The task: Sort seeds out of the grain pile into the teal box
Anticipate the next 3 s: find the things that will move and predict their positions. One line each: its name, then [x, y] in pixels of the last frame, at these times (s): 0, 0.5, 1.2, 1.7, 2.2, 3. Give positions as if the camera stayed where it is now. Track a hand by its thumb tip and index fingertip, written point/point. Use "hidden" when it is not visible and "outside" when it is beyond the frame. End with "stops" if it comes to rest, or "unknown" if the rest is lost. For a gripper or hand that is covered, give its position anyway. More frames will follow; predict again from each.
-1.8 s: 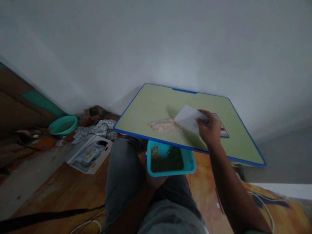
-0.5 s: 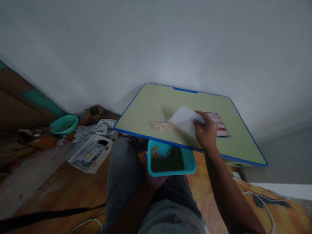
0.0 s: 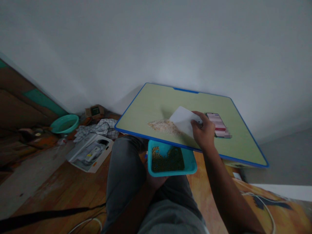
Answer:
white card: [184, 122] [182, 122] [184, 122] [180, 122] [189, 128] [188, 132]
right hand: [193, 122]/[191, 114] [192, 123]/[190, 115] [193, 123]/[191, 115] [191, 123]/[189, 115] [198, 129]/[197, 121] [197, 133]/[196, 125]

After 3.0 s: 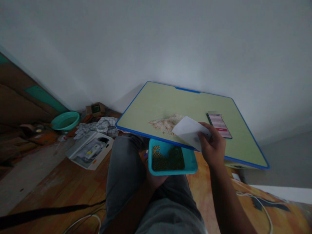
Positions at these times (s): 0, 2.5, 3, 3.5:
right hand: [198, 134]/[197, 125] [195, 135]/[192, 127] stops

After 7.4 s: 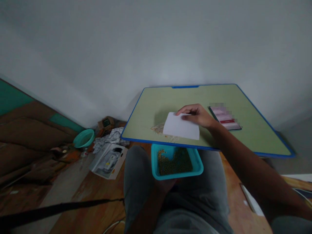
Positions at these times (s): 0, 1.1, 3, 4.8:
right hand: [180, 119]/[176, 116] [179, 126]/[175, 123] stops

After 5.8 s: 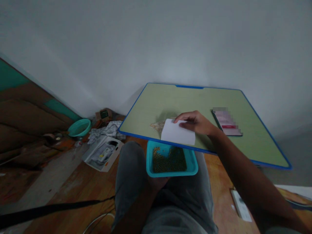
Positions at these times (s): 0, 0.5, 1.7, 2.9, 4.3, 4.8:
white card: [178, 133] [182, 120] [182, 125] [177, 129] [174, 123] [164, 121]
right hand: [179, 127]/[175, 125] [186, 115]/[182, 112] [184, 118]/[180, 116] [179, 123]/[176, 121] [177, 117]/[171, 114] [169, 114]/[160, 112]

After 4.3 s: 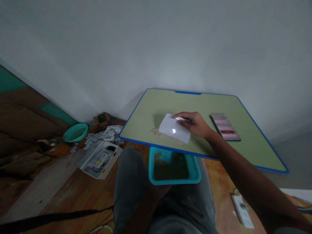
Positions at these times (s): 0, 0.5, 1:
white card: [175, 129] [166, 126] [164, 128]
left hand: [157, 168]/[164, 163] [153, 169]/[157, 162] [156, 169]/[158, 161]
right hand: [178, 122]/[172, 120] [170, 120]/[161, 118] [168, 122]/[159, 120]

